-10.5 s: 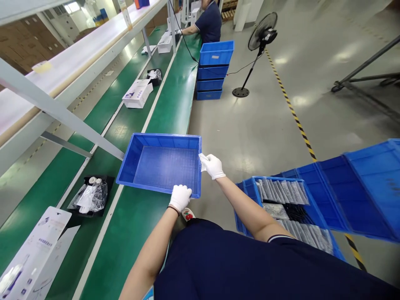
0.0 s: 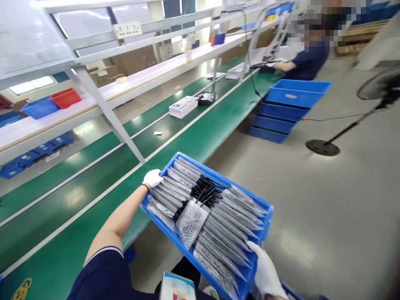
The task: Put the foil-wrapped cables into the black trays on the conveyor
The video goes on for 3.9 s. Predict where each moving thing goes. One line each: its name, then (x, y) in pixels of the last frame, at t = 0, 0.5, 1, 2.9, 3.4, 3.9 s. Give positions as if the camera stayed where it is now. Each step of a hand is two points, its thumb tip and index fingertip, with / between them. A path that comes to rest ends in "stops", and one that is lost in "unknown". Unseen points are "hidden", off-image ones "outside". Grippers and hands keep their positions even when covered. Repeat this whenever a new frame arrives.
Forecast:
blue bin of wrapped cables: (205, 221) (165, 173) (161, 183) hidden hidden hidden
left hand: (163, 179)/(161, 178) (119, 197)/(112, 196) outside outside outside outside
right hand: (247, 243)/(244, 240) (181, 195)/(184, 194) (179, 220)/(179, 215) (93, 282)/(91, 279) unknown

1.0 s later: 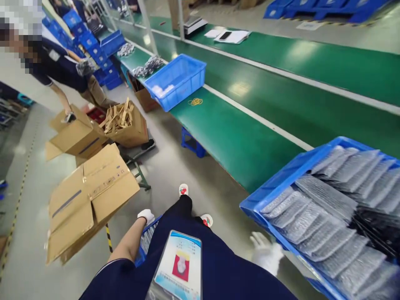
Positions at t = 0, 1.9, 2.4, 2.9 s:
blue plastic stool: (193, 142) (180, 143) (174, 155) (171, 153)
left hand: (156, 215)/(152, 214) (177, 150)/(178, 151) (175, 160)/(176, 155) (175, 144)/(174, 144)
right hand: (263, 234)/(262, 228) (199, 139)/(200, 136) unknown

